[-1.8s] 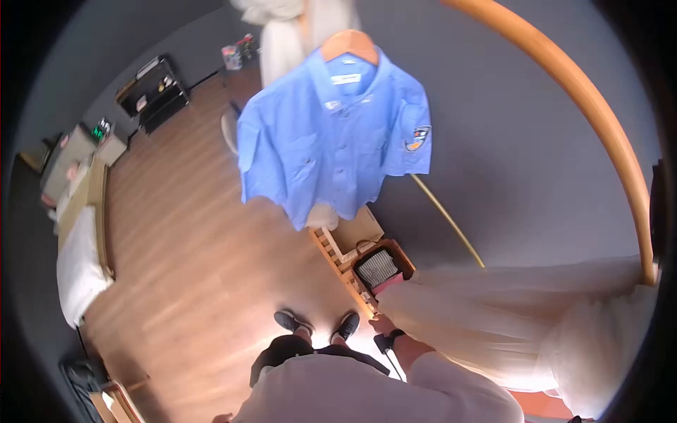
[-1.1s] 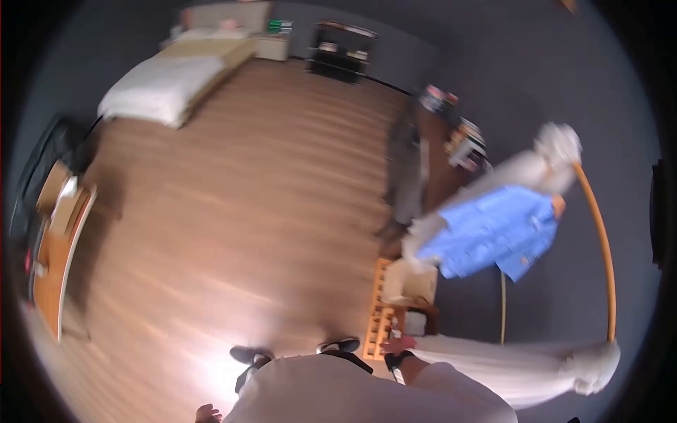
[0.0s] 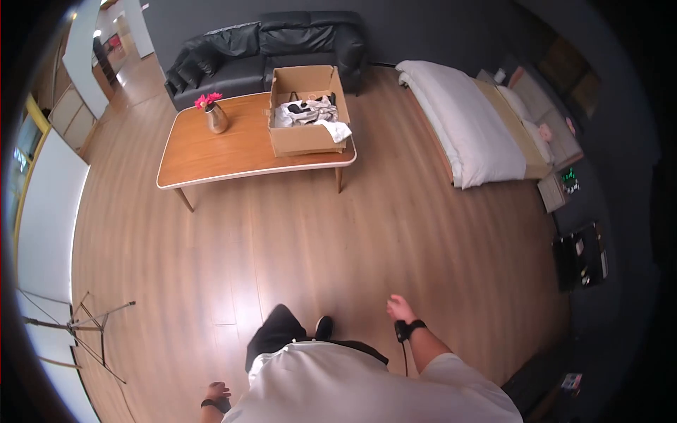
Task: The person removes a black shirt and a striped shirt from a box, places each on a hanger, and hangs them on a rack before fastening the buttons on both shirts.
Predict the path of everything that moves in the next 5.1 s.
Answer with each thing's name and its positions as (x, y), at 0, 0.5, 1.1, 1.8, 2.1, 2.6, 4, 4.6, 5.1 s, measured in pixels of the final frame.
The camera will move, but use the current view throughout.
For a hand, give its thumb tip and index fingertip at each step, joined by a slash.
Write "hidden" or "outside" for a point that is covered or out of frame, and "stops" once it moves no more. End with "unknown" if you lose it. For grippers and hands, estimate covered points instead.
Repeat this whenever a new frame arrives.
black shirt: (297, 108) (297, 108) (297, 108) (297, 108) (307, 107) (303, 86) (321, 115) (298, 135) (298, 135)
black plastic hanger: (293, 96) (293, 96) (293, 96) (293, 96) (293, 96) (293, 96) (293, 96) (298, 110) (329, 82)
white garment: (335, 130) (335, 130) (315, 127) (314, 89) (294, 65) (311, 87) (305, 124) stops
striped shirt: (315, 110) (315, 110) (315, 110) (315, 110) (315, 110) (315, 110) (316, 140) (319, 132) (319, 132)
left hand: (223, 383)/(223, 381) (234, 291)/(236, 293) (227, 149)/(227, 153) (293, 103)/(294, 110) (304, 95)/(301, 111) (299, 94)/(307, 90) (295, 115)/(295, 118) (295, 117)/(295, 121) (299, 115)/(299, 116)
right hand: (386, 303)/(389, 297) (334, 201)/(337, 200) (319, 127)/(325, 127) (321, 75)/(315, 82) (313, 37)/(307, 41) (315, 60)/(311, 68) (299, 126)/(303, 129) (295, 121)/(299, 127) (321, 83)/(322, 85)

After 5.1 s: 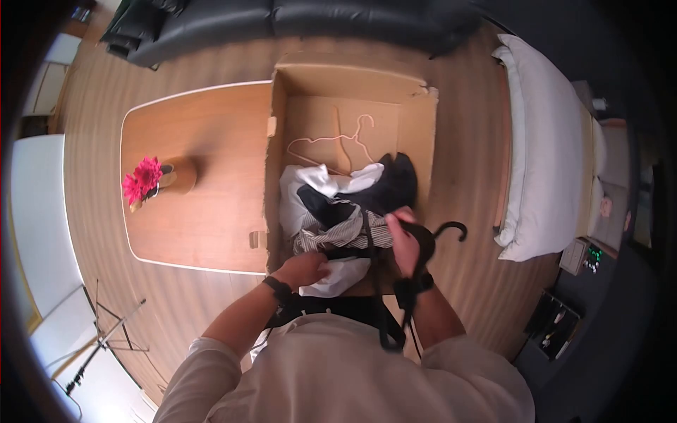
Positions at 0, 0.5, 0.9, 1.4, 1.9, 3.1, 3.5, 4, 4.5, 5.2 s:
black shirt: (344, 203) (340, 211) (400, 276) (301, 349) outside outside outside outside outside outside
black plastic hanger: (407, 264) (468, 298) (438, 287) (326, 281) (495, 399) outside outside outside outside outside
left hand: (326, 268)/(326, 256) (314, 224)/(313, 215) (334, 248)/(347, 240) (185, 413)/(218, 385) (228, 295)/(227, 242) outside outside outside outside outside
right hand: (390, 217)/(389, 220) (431, 265)/(427, 259) (413, 264)/(407, 255) (330, 253)/(339, 225) (464, 412)/outside outside outside outside outside outside

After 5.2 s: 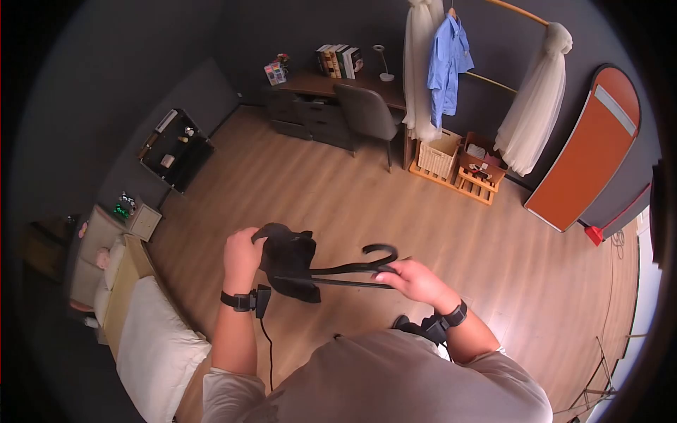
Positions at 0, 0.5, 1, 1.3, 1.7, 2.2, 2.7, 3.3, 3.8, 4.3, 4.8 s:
black shirt: (288, 261) (297, 281) (303, 286) (277, 291) (264, 306) (269, 293) (320, 289) (457, 294) (507, 241) (497, 134) (511, 89)
black plastic hanger: (349, 272) (300, 257) (291, 236) (277, 260) (264, 259) (258, 284) (313, 290) (468, 284) (515, 223) (504, 109) (514, 77)
left hand: (262, 238)/(259, 229) (268, 255)/(267, 236) (252, 283)/(246, 257) (236, 282)/(233, 266) (222, 287)/(215, 271) (222, 294)/(225, 284) (286, 285)/(292, 281) (453, 281)/(463, 276) (472, 211)/(475, 201) (467, 113)/(460, 113) (489, 77)/(483, 74)
right hand: (377, 278)/(380, 279) (304, 265)/(308, 259) (296, 263)/(299, 261) (332, 222)/(325, 215) (294, 282)/(294, 270) (316, 268)/(311, 256) (358, 309)/(368, 282) (480, 324)/(491, 320) (548, 244)/(554, 234) (529, 132)/(531, 119) (540, 98)/(541, 95)

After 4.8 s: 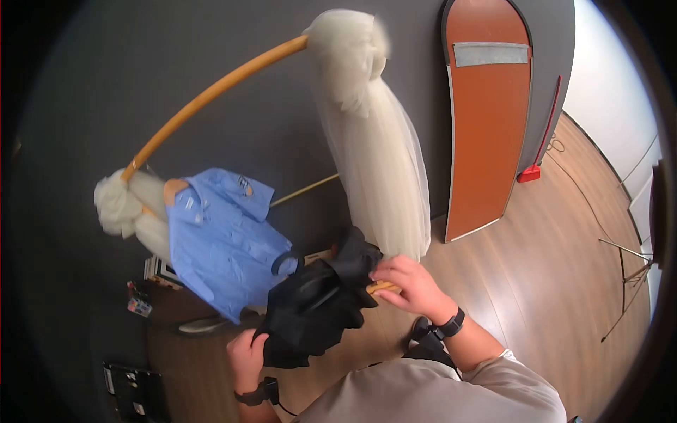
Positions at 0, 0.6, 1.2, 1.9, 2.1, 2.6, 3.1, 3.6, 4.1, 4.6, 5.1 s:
black shirt: (315, 305) (278, 241) (259, 208) (249, 155) (247, 161) (240, 156) (259, 157) (252, 159) (250, 162) (246, 157) (246, 153)
black plastic hanger: (305, 280) (250, 211) (228, 177) (233, 108) (226, 111) stops
left hand: (267, 334)/(256, 333) (225, 264)/(217, 263) (215, 234)/(208, 234) (209, 166)/(201, 166) (205, 170)/(200, 168) (182, 189)/(178, 183) (250, 179)/(245, 175) (254, 182)/(250, 175) (246, 183)/(246, 182) (251, 182)/(233, 179) (254, 172)/(247, 172)
right hand: (375, 297)/(374, 278) (322, 198)/(331, 185) (293, 167)/(298, 160) (272, 109)/(268, 104) (262, 111)/(257, 106) (276, 116)/(276, 105) (260, 164)/(265, 151) (256, 175)/(256, 172) (266, 149)/(250, 140) (259, 133)/(259, 127) (255, 145)/(254, 137)

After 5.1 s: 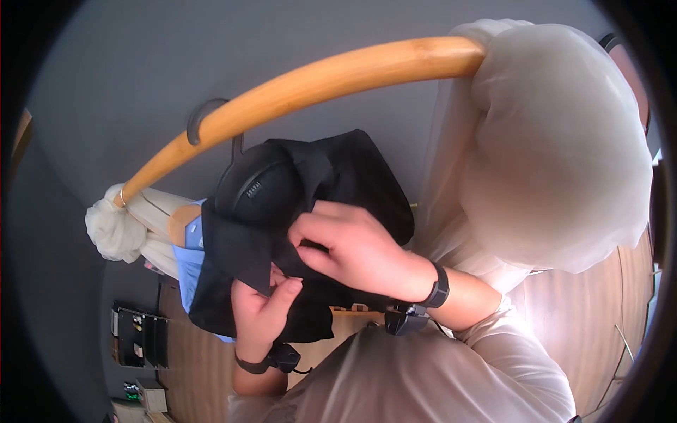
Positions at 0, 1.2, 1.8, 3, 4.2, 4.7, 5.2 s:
black shirt: (286, 227) (303, 251) (309, 260) (300, 265) (287, 245) (276, 247) (266, 254)
left hand: (296, 281)/(284, 275) (282, 249)/(269, 220) (270, 261)/(268, 264) (270, 253)/(248, 248) (266, 259)/(258, 250) (270, 310)/(264, 308) (272, 311)/(260, 307)
right hand: (302, 250)/(301, 239) (306, 223)/(301, 207) (283, 224)/(269, 197) (297, 241)/(274, 220) (298, 230)/(282, 210) (297, 241)/(279, 230) (285, 268)/(264, 247)

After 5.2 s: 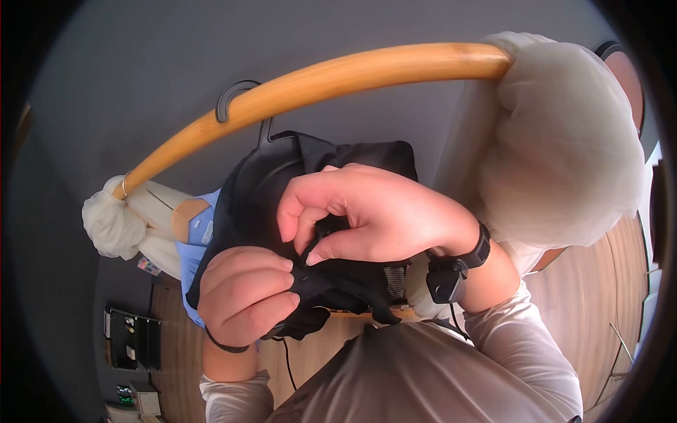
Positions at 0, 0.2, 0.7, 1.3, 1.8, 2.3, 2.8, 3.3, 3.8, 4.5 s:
black shirt: (291, 243) (284, 227) (292, 215) (321, 196) (315, 203) (311, 207) (317, 204) (318, 204) (322, 232) (319, 230)
left hand: (302, 301)/(292, 296) (305, 304)/(294, 299) (324, 260)/(308, 249) (330, 241)/(302, 222) (325, 282)/(326, 270) (316, 274)/(310, 267) (323, 289)/(314, 277) (313, 237)/(307, 219) (310, 218)/(305, 204) (307, 233)/(296, 217)
right hand: (317, 254)/(297, 231) (322, 259)/(308, 238) (316, 235)/(315, 219) (337, 237)/(338, 222) (337, 237)/(342, 232) (329, 244)/(325, 243) (336, 249)/(332, 247) (331, 246)/(326, 227) (325, 223)/(322, 219) (323, 213)/(311, 210)

